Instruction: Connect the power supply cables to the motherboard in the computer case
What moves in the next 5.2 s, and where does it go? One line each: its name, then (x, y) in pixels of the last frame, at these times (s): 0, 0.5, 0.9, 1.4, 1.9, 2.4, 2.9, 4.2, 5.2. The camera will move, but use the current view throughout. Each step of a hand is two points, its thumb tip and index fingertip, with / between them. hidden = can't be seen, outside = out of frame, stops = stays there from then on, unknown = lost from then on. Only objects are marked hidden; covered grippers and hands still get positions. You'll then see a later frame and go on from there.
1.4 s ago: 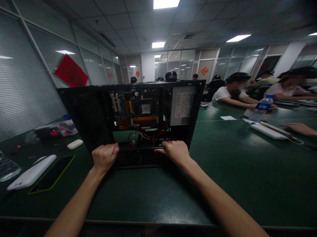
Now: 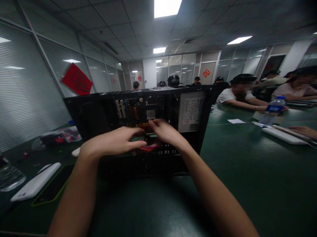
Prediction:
left hand: (145, 143)/(148, 135) (144, 136)/(142, 133) (146, 127)/(147, 128) (149, 142)/(150, 117) (144, 142)/(147, 119) (143, 139)/(148, 120) (145, 139)/(148, 121) (151, 141)/(151, 118) (146, 135)/(145, 119)
right hand: (148, 122)/(148, 131) (145, 127)/(146, 135) (141, 132)/(141, 132) (144, 131)/(141, 122) (144, 130)/(141, 122) (142, 130)/(139, 124) (141, 129)/(134, 123) (145, 133)/(143, 111) (150, 128)/(141, 124)

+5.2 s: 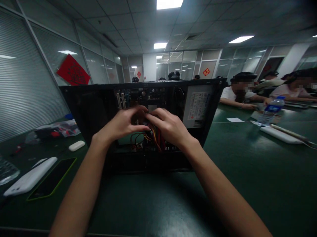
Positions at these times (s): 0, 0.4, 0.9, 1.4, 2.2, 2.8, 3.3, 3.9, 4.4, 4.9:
multicolored power cable bundle: (155, 134) (152, 136) (152, 138) stops
left hand: (149, 129)/(148, 113) (147, 126)/(146, 124) (147, 131)/(147, 132) stops
right hand: (153, 122)/(143, 118) (163, 128)/(158, 128) (160, 134)/(158, 132) (158, 135)/(157, 132) (158, 135)/(156, 133) (156, 132)/(152, 132) (156, 132)/(153, 133) (155, 130)/(154, 131) stops

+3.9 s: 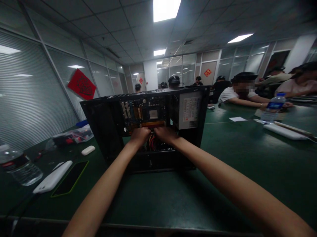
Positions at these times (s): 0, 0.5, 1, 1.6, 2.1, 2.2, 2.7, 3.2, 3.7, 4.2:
right hand: (157, 132)/(157, 133) (157, 133)/(156, 133) (157, 132)/(156, 132) (161, 134)/(159, 133) (162, 134)/(160, 135) (162, 134)/(160, 135) (162, 135)/(160, 134) (163, 135)/(160, 135) (160, 133)/(158, 133) (158, 156)/(167, 152)

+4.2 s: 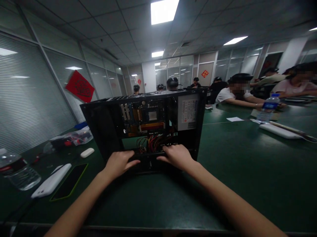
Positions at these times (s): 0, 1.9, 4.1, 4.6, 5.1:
black open computer case: (147, 130) (231, 117) (226, 115) (222, 115) (226, 116)
left hand: (138, 158)/(133, 160) (233, 140)/(229, 138) (236, 144)/(236, 142) (231, 141)/(229, 140) (229, 140)/(226, 140)
right hand: (158, 157)/(166, 153) (224, 126)/(227, 130) (246, 130)/(247, 134) unknown

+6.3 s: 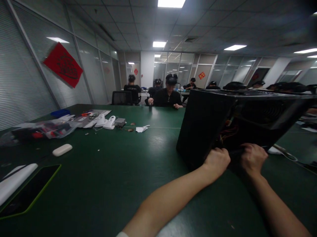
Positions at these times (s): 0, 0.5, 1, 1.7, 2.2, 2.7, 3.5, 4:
black open computer case: (235, 130) (229, 128) (231, 130) (226, 128) (204, 127) (159, 126) (138, 127) (138, 127)
multicolored power cable bundle: (229, 132) (229, 132) (229, 132) (229, 132) (229, 132) (229, 132) (142, 139) (143, 140)
right hand: (245, 149)/(240, 148) (246, 149)/(242, 151) (245, 149)/(240, 150) (239, 147)/(233, 147) (200, 146)/(198, 145) (157, 151)/(156, 145) (142, 141)/(144, 141) (146, 143)/(148, 141)

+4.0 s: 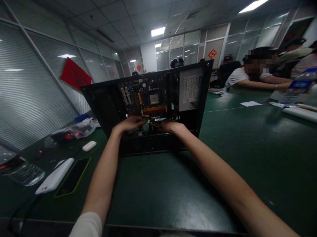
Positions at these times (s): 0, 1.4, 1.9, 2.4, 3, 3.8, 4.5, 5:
multicolored power cable bundle: (155, 125) (158, 123) (159, 125) (157, 119) (154, 118) (155, 122) (150, 121) (155, 122)
left hand: (144, 124)/(143, 127) (130, 116)/(131, 118) (144, 125)/(146, 121) (150, 136)/(154, 119) (136, 118)/(138, 118) (151, 129)/(154, 122) (143, 119)/(143, 111) (149, 111)/(146, 102)
right hand: (159, 130)/(161, 129) (152, 107)/(150, 106) (152, 101)/(150, 101) (162, 93)/(163, 93) (158, 95)/(159, 94) (150, 102)/(152, 101) (148, 108)/(154, 111) (145, 122)/(147, 115)

